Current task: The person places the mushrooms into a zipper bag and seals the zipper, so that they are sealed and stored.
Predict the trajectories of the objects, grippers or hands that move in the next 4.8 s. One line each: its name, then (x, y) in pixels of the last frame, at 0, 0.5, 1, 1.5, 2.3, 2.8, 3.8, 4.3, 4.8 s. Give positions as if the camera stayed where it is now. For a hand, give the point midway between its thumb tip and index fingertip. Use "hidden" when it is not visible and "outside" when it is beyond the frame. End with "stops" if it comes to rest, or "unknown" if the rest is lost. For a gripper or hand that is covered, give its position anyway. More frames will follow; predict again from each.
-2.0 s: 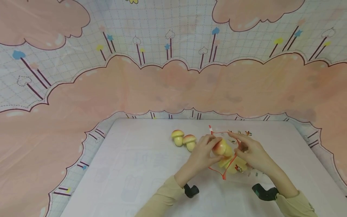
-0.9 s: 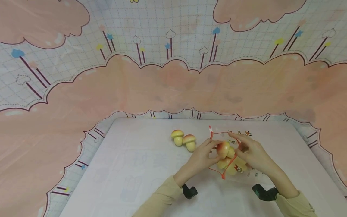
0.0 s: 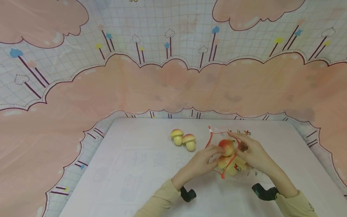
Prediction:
left hand: (218, 156) (215, 157) (209, 153) (202, 151) (189, 145) (180, 139) (170, 130) (170, 131) (172, 132)

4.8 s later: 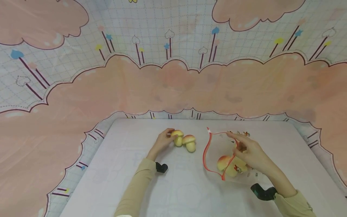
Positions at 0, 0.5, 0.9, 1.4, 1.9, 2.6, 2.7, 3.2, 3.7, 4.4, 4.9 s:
yellow toy mushroom with red cap: (177, 138) (177, 138) (177, 138) (176, 139) (175, 139) (174, 136) (174, 136) (173, 139) (180, 142) (192, 145) (201, 146)
left hand: (172, 133) (173, 133) (173, 133) (172, 133) (170, 134) (169, 132) (169, 132) (168, 135) (174, 139) (188, 142) (197, 143)

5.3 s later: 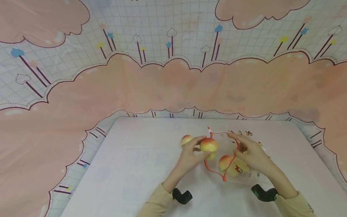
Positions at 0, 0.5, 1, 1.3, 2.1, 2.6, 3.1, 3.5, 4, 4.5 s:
yellow toy mushroom with red cap: (209, 148) (214, 149) (217, 148) (221, 149) (223, 148) (226, 147) (228, 146) stops
left hand: (205, 144) (210, 148) (214, 148) (217, 149) (216, 147) (218, 148) (218, 149) (219, 149) (219, 150) (212, 150)

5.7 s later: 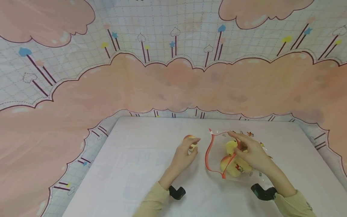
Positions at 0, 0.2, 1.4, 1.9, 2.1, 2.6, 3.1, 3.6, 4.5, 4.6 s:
yellow toy mushroom with red cap: (190, 143) (190, 143) (190, 142) (190, 142) (191, 142) (190, 143) (191, 143) (191, 143) (198, 144) (201, 145)
left hand: (194, 143) (191, 140) (186, 135) (187, 138) (188, 138) (187, 139) (188, 140) (189, 139) (196, 142) (199, 143)

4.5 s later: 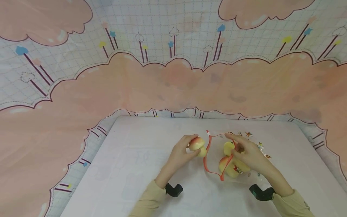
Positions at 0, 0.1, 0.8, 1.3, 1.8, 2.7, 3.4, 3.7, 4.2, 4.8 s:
yellow toy mushroom with red cap: (198, 146) (200, 146) (212, 151) (218, 154) (221, 156) (228, 168) (233, 185) stops
left hand: (195, 143) (198, 144) (209, 148) (216, 152) (220, 154) (219, 158) (220, 159) (219, 158) (216, 159) (207, 158)
right hand: (225, 144) (225, 144) (225, 144) (224, 144) (224, 144) (224, 145) (221, 146) (219, 147) (215, 151) (211, 155)

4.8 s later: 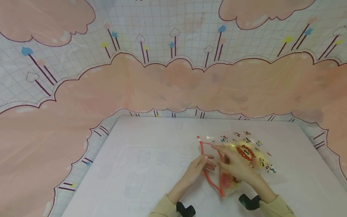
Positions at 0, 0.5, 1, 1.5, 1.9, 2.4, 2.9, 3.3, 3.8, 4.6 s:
left hand: (207, 157) (196, 153) (192, 149) (191, 147) (191, 145) (193, 144) (193, 143) (193, 141) (194, 139) (196, 137)
right hand: (211, 154) (210, 157) (212, 156) (213, 149) (210, 141) (203, 135) (195, 132) (194, 131) (192, 132) (195, 131)

